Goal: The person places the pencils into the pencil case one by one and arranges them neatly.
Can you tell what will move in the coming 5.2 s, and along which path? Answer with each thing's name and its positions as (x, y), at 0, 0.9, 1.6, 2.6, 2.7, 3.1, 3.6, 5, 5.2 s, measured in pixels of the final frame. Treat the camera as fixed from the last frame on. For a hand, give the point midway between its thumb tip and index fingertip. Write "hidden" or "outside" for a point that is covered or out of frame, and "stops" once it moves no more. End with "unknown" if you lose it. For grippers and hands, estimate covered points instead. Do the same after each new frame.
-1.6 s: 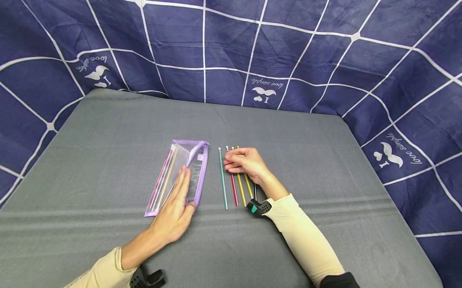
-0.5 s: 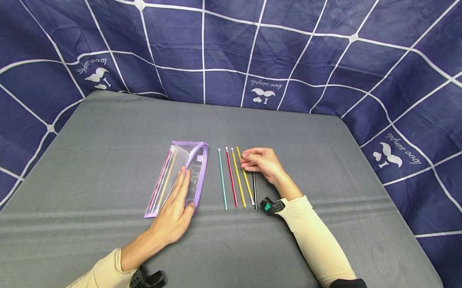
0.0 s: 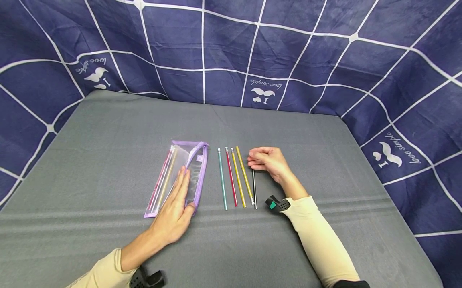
black pencil: (254, 180) (254, 180) (254, 180) (256, 177) (254, 176) (249, 174) (244, 172) (218, 171) (213, 171)
right hand: (248, 155) (249, 164) (251, 166) (253, 161) (253, 160) (248, 158) (243, 157) (221, 156) (216, 156)

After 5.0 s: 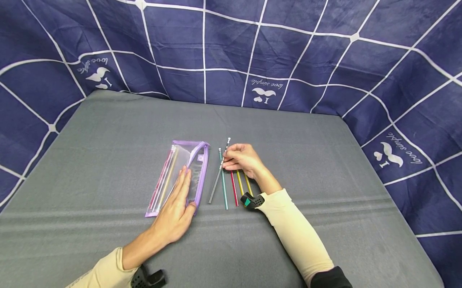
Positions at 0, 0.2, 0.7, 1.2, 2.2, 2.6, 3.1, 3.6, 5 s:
black pencil: (219, 170) (215, 171) (211, 169) (198, 170) (191, 169) (191, 168) (191, 165) (191, 165) hidden
right hand: (222, 155) (217, 156) (214, 155) (201, 163) (188, 166) (189, 165) (193, 163) (201, 161) (224, 153)

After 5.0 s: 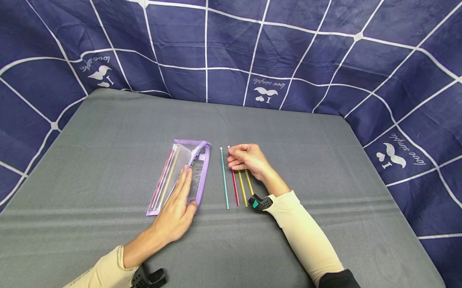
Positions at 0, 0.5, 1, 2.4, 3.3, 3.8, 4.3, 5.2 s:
yellow pencil: (248, 176) (248, 176) (248, 176) (248, 175) (248, 175) (248, 172) (245, 171) (232, 170)
right hand: (225, 152) (234, 151) (241, 150) (241, 166) (244, 165) (245, 162) (242, 160) (230, 159)

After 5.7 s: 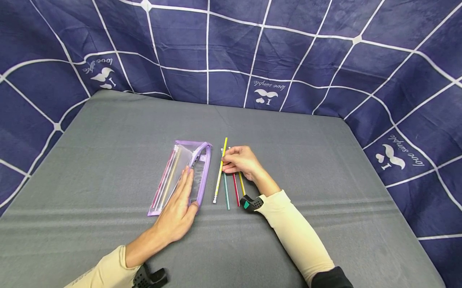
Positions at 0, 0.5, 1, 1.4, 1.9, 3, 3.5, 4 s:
yellow pencil: (220, 170) (212, 171) (209, 169) (202, 173) (195, 178) (179, 168) stops
right hand: (219, 160) (211, 160) (211, 159) (200, 167) (193, 169) (201, 162) (210, 161) (218, 160)

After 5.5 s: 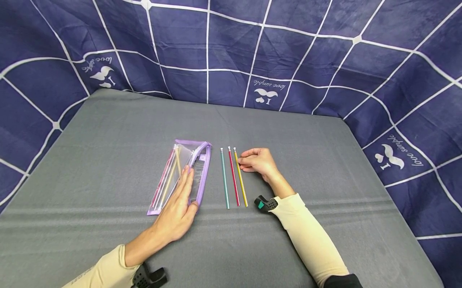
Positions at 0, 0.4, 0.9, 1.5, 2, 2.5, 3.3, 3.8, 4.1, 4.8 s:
yellow pencil: (240, 177) (241, 177) (241, 177) (242, 176) (243, 173) (240, 171) (222, 169) (208, 170) (204, 172) (196, 174)
right hand: (236, 160) (235, 167) (236, 167) (239, 166) (241, 164) (238, 161) (223, 158) (210, 160) (204, 164) (195, 169)

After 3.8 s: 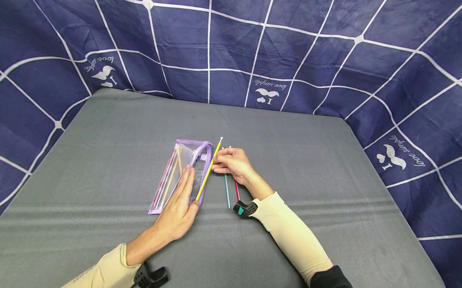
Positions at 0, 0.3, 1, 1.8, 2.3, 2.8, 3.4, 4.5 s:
yellow pencil: (209, 170) (205, 171) (197, 174) (183, 163) stops
right hand: (211, 159) (205, 163) (196, 168) (198, 163) (203, 162) (209, 160) (219, 160) (229, 166)

